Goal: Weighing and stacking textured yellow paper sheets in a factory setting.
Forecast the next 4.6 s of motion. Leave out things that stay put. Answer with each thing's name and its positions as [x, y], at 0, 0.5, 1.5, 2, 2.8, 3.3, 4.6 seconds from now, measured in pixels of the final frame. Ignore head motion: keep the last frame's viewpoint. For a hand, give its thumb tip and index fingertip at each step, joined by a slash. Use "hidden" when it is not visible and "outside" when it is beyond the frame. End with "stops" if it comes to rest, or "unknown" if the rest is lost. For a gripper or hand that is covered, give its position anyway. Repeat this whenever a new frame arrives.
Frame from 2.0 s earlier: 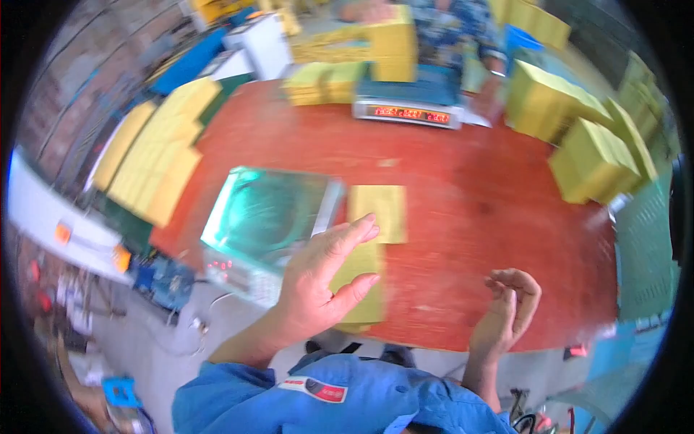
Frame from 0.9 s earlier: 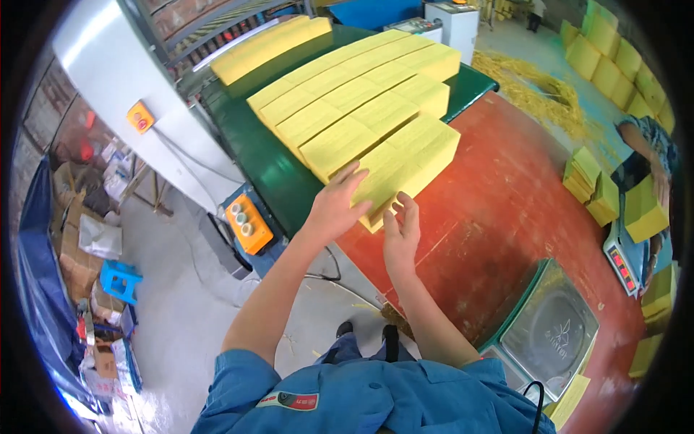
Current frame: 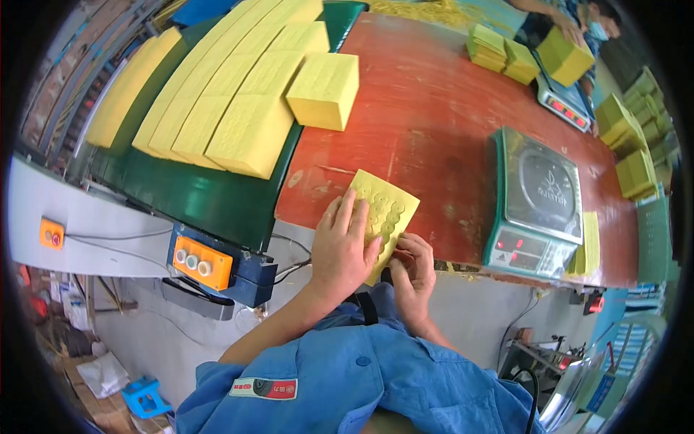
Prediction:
stack of embossed yellow paper: [377, 219] [397, 236] [592, 189] [565, 172] [564, 179] stops
stack of embossed yellow paper: [324, 91] [324, 91] [324, 91] [324, 91] [324, 91] [333, 94] [428, 239]
left hand: [375, 241]/[362, 203] [399, 268]/[391, 223] [572, 197]/[562, 175] [528, 191]/[535, 189] [352, 181]/[348, 152] [319, 79]/[303, 72] [406, 242]/[394, 222]
right hand: [393, 262]/[398, 243] [420, 269]/[414, 262] [623, 232]/[618, 210] [573, 190]/[578, 170] [452, 144]/[452, 115] [344, 75]/[354, 64] [457, 254]/[470, 226]

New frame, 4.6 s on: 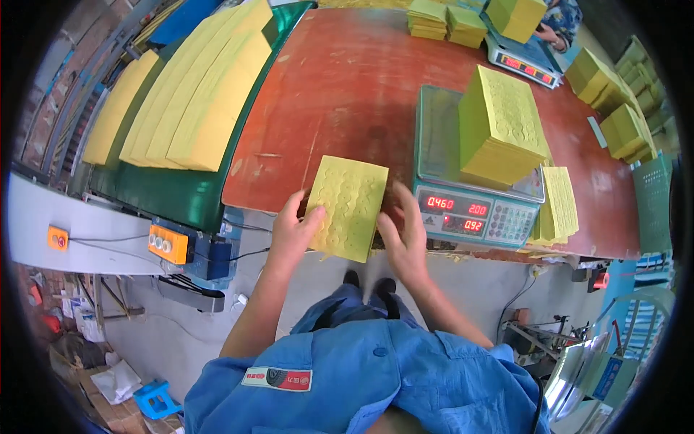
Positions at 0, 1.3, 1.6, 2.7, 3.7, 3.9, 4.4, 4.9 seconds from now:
stack of embossed yellow paper: [501, 128] [501, 128] [501, 128] [493, 172] [492, 162] stops
stack of embossed yellow paper: [348, 207] [532, 77] [519, 83] [527, 94] [537, 100] stops
left hand: [321, 211]/[314, 194] [505, 49]/[488, 57] [518, 53]/[493, 66] [480, 110]/[480, 105] [485, 133]/[471, 107] [466, 127]/[459, 107] [497, 115]/[480, 85] [532, 113]/[540, 84]
right hand: [377, 220]/[392, 191] [563, 122]/[546, 109] [545, 119]/[530, 110] [549, 154]/[534, 138] [564, 179]/[544, 155] unknown

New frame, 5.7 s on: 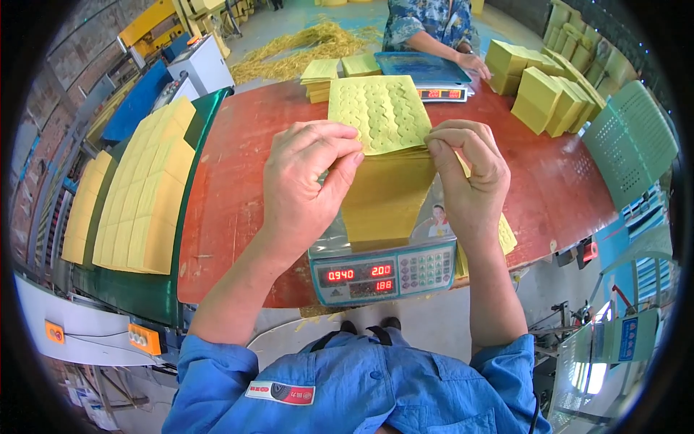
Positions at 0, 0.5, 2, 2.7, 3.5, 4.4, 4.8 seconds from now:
stack of embossed yellow paper: [381, 220] [381, 220] [381, 220] [381, 220] [384, 229] [369, 261] [422, 236]
stack of embossed yellow paper: [382, 165] [382, 165] [382, 165] [382, 165] [381, 150] [354, 178] [375, 183]
thin bunch of embossed yellow sheets: [378, 114] [400, 146] [477, 223] [485, 217] stops
left hand: [350, 158]/[353, 146] [347, 196]/[360, 171] [475, 266]/[481, 252] [327, 235]/[328, 200] [333, 177]/[340, 162] [313, 212]/[325, 199] [277, 168]/[325, 165]
right hand: [434, 147]/[437, 142] [472, 185]/[469, 175] [495, 222]/[492, 206] [466, 193]/[460, 160] [421, 209]/[422, 190] [416, 235]/[409, 206] [414, 259]/[408, 252]

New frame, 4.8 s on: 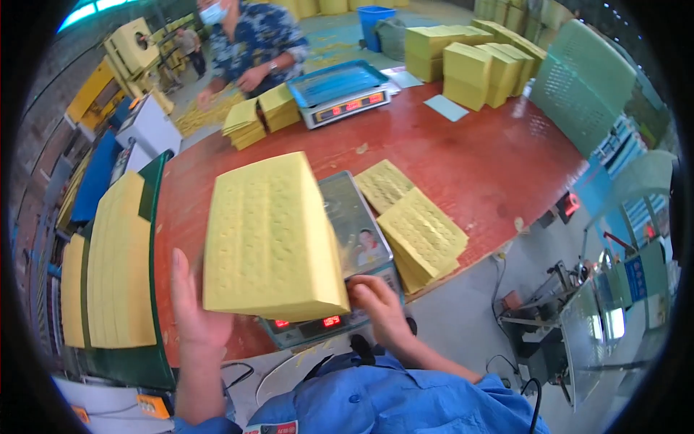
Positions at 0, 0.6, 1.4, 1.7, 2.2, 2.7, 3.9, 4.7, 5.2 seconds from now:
stack of embossed yellow paper: [335, 277] [409, 229] [530, 162] [544, 153] [548, 129] [541, 115] [539, 99] stops
stack of embossed yellow paper: [271, 239] [340, 201] [546, 134] [549, 114] [550, 95] [543, 83] stops
stack of embossed yellow paper: [131, 312] [131, 312] [131, 312] [131, 312] [131, 312] [131, 312] [131, 312] [131, 312] [135, 326]
left hand: [181, 251]/[225, 232] [239, 252]/[243, 217] [539, 145]/[526, 150] [546, 116]/[534, 123] [549, 100]/[534, 107] [546, 87]/[532, 93] [491, 148]/[489, 150] [210, 391]/[215, 377] [129, 330]/[125, 328]
right hand: [355, 288]/[350, 282] [421, 254]/[395, 239] [548, 185]/[544, 178] [546, 155]/[550, 148] [550, 136]/[551, 131] [546, 115]/[547, 110] [523, 130]/[518, 133] [299, 343]/[291, 351] [212, 365]/[210, 372]

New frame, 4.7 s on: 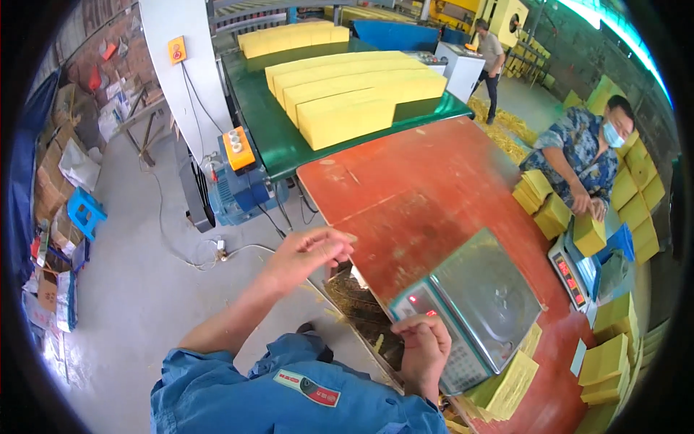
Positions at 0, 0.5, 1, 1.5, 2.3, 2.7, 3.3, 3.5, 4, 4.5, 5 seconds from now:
stack of embossed yellow paper: [326, 124] [323, 125] [328, 135] [330, 208] [484, 308] [509, 290] [503, 291] stops
stack of embossed yellow paper: [371, 114] [371, 114] [371, 114] [371, 114] [371, 114] [371, 114] [371, 114] [371, 114] [369, 119] [367, 153] [363, 244]
left hand: [341, 248]/[351, 247] [319, 118]/[314, 112] [332, 119]/[330, 109] [320, 183]/[339, 164] [468, 286]/[486, 282] [465, 261]/[470, 254] [352, 115]/[359, 116] [347, 100]/[348, 100] [360, 114]/[356, 108] [357, 150]/[362, 151] [348, 242]/[358, 228]
right hand: [424, 327]/[417, 324] [341, 231]/[332, 230] [320, 194]/[314, 193] [323, 231]/[317, 224] [510, 348]/[520, 334] [499, 291]/[514, 277] [394, 164]/[406, 147] [381, 128]/[391, 123] [385, 116]/[392, 122] [388, 153]/[394, 158] [366, 284]/[385, 282]

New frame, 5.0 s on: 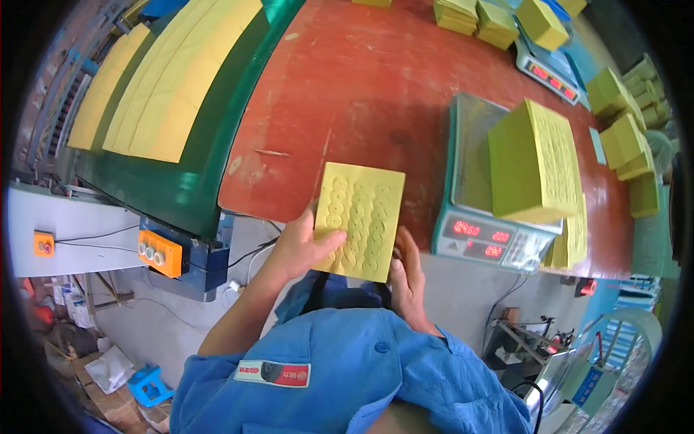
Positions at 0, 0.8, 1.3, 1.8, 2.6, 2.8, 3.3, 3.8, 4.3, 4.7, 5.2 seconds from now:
stack of embossed yellow paper: [534, 163] [534, 163] [534, 163] [534, 163] [528, 207] [522, 188] [536, 179] stops
stack of embossed yellow paper: [358, 221] [363, 245] [594, 136] [568, 130] [558, 130] [550, 108] [543, 101] stops
left hand: [343, 235]/[335, 203] [330, 260]/[338, 236] [603, 133]/[565, 111] [582, 124]/[544, 113] [529, 151]/[514, 127] [526, 131]/[513, 113] [505, 146]/[495, 123] [485, 223]/[496, 191] [506, 219]/[512, 194] [595, 168]/[610, 158] [583, 141]/[596, 127]
right hand: [396, 255]/[406, 228] [400, 269]/[405, 245] [613, 175]/[587, 148] [591, 153]/[561, 144] [581, 169]/[555, 148] [570, 154]/[545, 134] [588, 176]/[573, 151] [578, 239]/[569, 209] [579, 240]/[570, 214] [574, 241]/[564, 215] [608, 229]/[602, 195]

